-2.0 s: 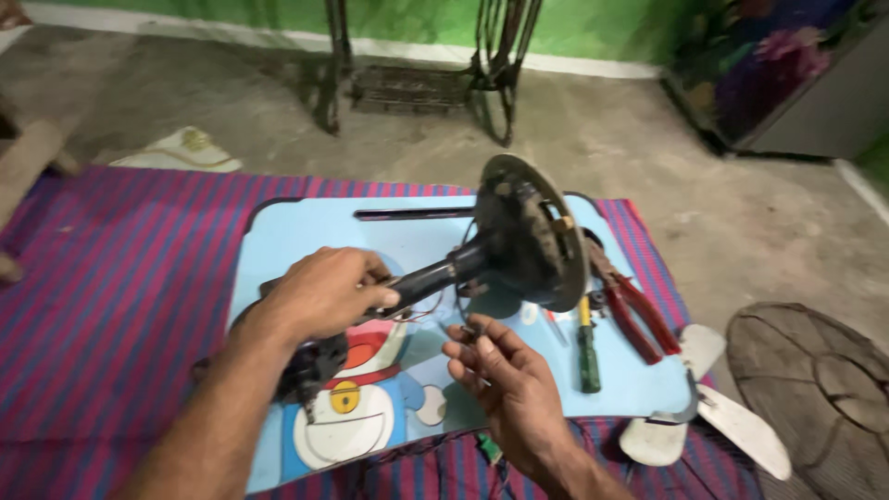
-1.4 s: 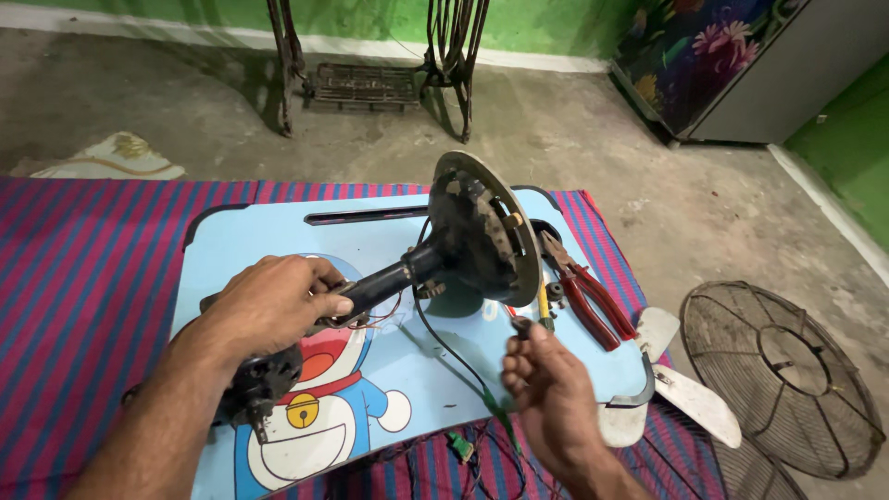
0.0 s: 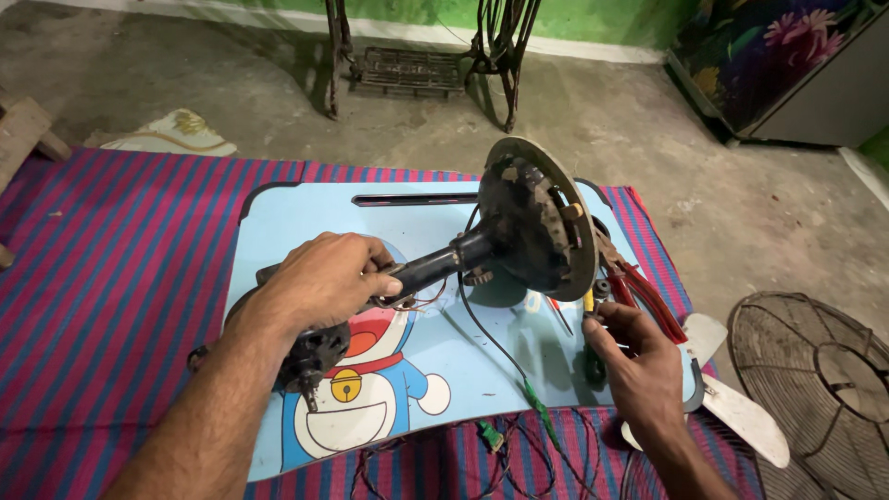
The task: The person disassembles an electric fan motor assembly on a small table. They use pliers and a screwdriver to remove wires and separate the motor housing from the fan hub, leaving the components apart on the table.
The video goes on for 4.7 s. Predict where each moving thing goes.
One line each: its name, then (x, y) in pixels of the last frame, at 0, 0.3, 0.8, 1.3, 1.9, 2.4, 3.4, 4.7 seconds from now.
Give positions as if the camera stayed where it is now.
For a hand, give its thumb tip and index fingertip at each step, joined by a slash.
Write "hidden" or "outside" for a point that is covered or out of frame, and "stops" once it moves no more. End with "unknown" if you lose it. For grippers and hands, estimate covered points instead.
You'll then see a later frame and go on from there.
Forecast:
right hand: (590, 325)/(600, 310) (578, 325)/(588, 312) (564, 300)/(580, 278) (558, 287)/(586, 270) (562, 289)/(587, 273) (569, 292)/(588, 275) (588, 296)/(591, 277) (398, 324)/(406, 301)

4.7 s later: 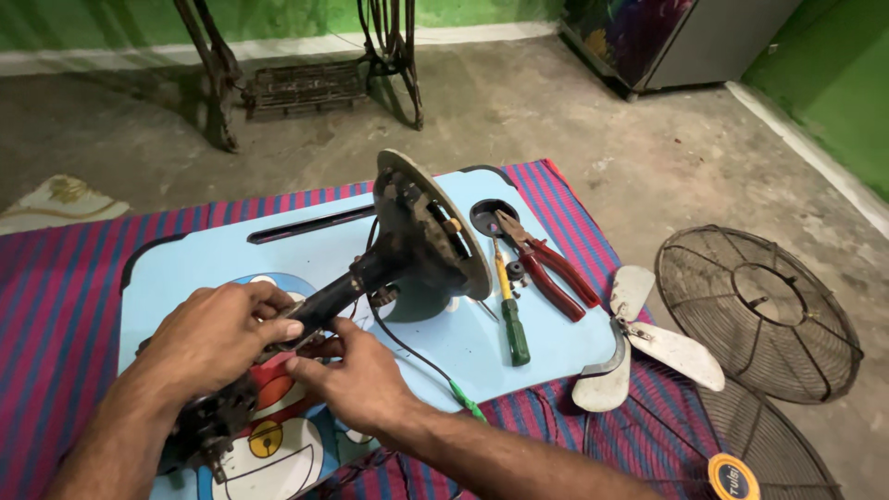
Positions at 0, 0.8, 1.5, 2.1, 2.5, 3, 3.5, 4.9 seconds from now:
black fan stand with round base: (406, 247) (409, 245) (395, 243) (393, 241) (387, 244) (389, 242) (395, 242) (413, 248)
left hand: (300, 332)/(284, 311) (291, 337)/(273, 332) (282, 334)/(269, 315) (271, 330)/(258, 314) (266, 333)/(255, 315) (266, 331)/(258, 313) (272, 331)/(262, 309) (301, 332)/(288, 312)
right hand: (292, 362)/(306, 333) (441, 323)/(458, 321) (474, 282)/(474, 253) (475, 289)/(475, 259) (474, 293)/(486, 246) (483, 292)/(479, 269) (475, 273)/(490, 231) (312, 352)/(321, 338)

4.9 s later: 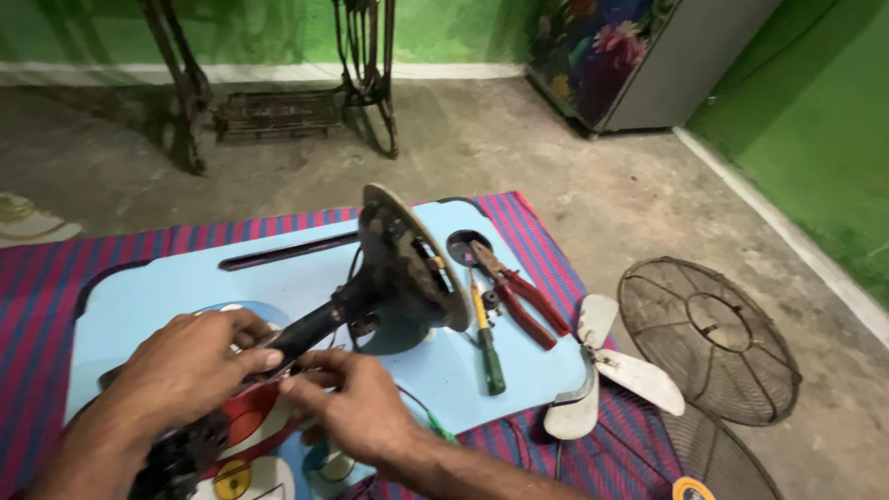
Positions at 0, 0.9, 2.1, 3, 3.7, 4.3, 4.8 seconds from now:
black fan motor: (178, 447) (165, 457) (157, 462) stops
right hand: (287, 383)/(295, 368) (280, 384)/(275, 380) (295, 378)/(286, 386) (296, 367)/(282, 381) (285, 379)/(278, 379) (287, 380)/(286, 375) (293, 382)/(283, 384)

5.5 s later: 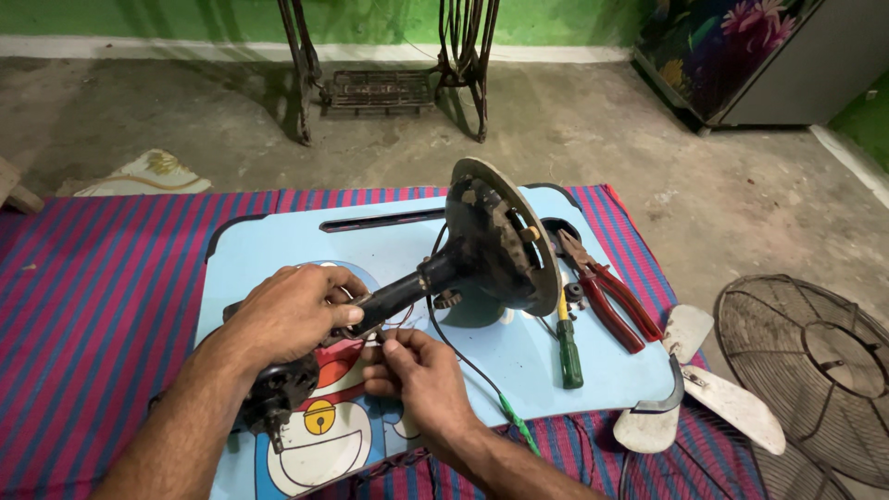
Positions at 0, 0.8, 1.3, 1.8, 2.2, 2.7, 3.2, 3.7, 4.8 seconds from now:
dark metal bolt: (381, 337) (383, 339) (383, 339) (384, 339) (384, 340) (389, 343) (415, 336) (452, 335) (525, 324)
right hand: (391, 342)/(377, 347) (384, 351)/(381, 343) (386, 352)/(383, 348) (387, 352)/(383, 348) (388, 355)/(385, 351) (396, 360)/(396, 354) (425, 360)/(427, 351) (464, 351)/(471, 344) (522, 349)/(531, 335)

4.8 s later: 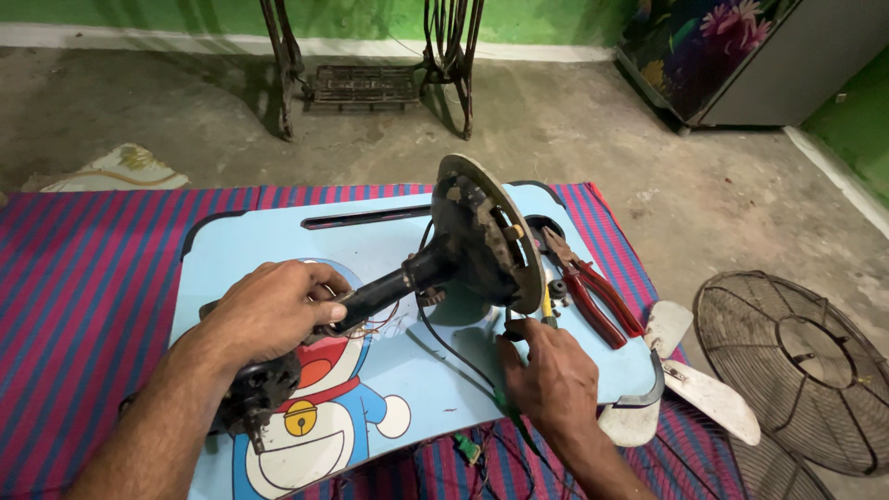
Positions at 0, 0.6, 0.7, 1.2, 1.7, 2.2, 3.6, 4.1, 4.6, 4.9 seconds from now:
black fan stand with round base: (461, 251) (460, 251) (461, 251) (463, 252) (470, 249) (469, 250) (497, 229) (520, 228) (527, 230) (529, 229)
black fan motor: (250, 386) (251, 386) (252, 387) (252, 387) (251, 386) (252, 387) (251, 389) (243, 379) (220, 366) (217, 361)
left hand: (343, 312)/(345, 299) (344, 314)/(345, 299) (344, 312)/(346, 297) (345, 313)/(347, 299) (346, 311)/(345, 291) (350, 314)/(347, 291) (344, 314)/(346, 296) (349, 324)/(352, 303) (341, 327)/(343, 312) (340, 337)/(340, 316)
right hand: (505, 346)/(514, 332) (500, 347)/(513, 334) (500, 347)/(511, 330) (486, 345)/(495, 330) (393, 328)/(373, 279) (387, 303)/(375, 279) (418, 289)/(387, 268) (436, 286)/(400, 262) (451, 274)/(415, 248) (454, 279)/(417, 257)

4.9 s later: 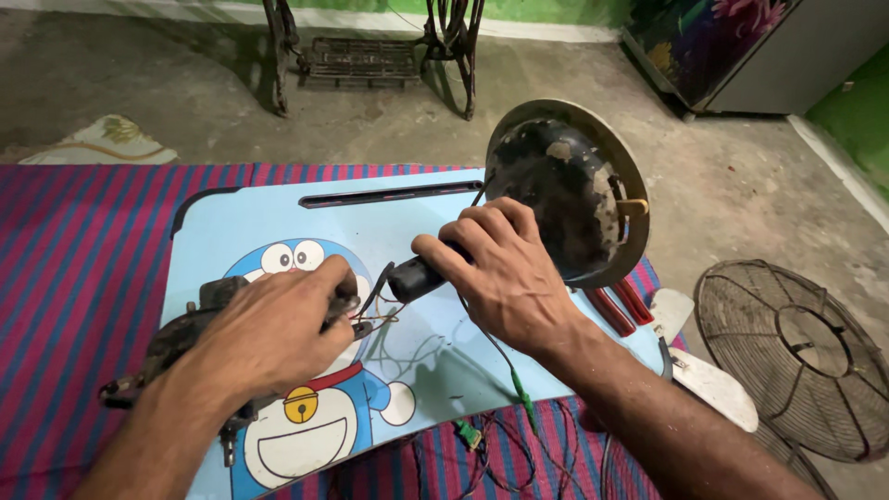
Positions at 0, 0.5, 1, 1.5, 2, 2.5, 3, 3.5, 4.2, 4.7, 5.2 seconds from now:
black fan stand with round base: (542, 214) (546, 207) (550, 202) (539, 196) (543, 200) (539, 224) (527, 227) (526, 233) (521, 226) (519, 225) (483, 223)
black fan motor: (203, 350) (200, 351) (202, 350) (205, 353) (208, 357) (253, 366) (252, 352) (268, 350) (276, 329) (281, 336) (287, 342)
left hand: (336, 325)/(336, 303) (349, 323)/(340, 310) (343, 321)/(344, 299) (338, 332)/(331, 254) (345, 311)/(330, 256) (283, 275)/(295, 229) (297, 252)/(290, 227) (293, 271)/(291, 247) (307, 372)/(229, 279) (271, 392)/(280, 285) (242, 393)/(294, 285)
right hand: (459, 266)/(420, 241) (467, 258)/(423, 232) (477, 259)/(432, 233) (466, 251)/(449, 239) (484, 248)/(471, 219) (463, 250)/(458, 203) (452, 262)/(441, 211) (442, 266)/(435, 216) (442, 254)/(437, 205) (446, 251)/(454, 191) (470, 202)/(485, 150)

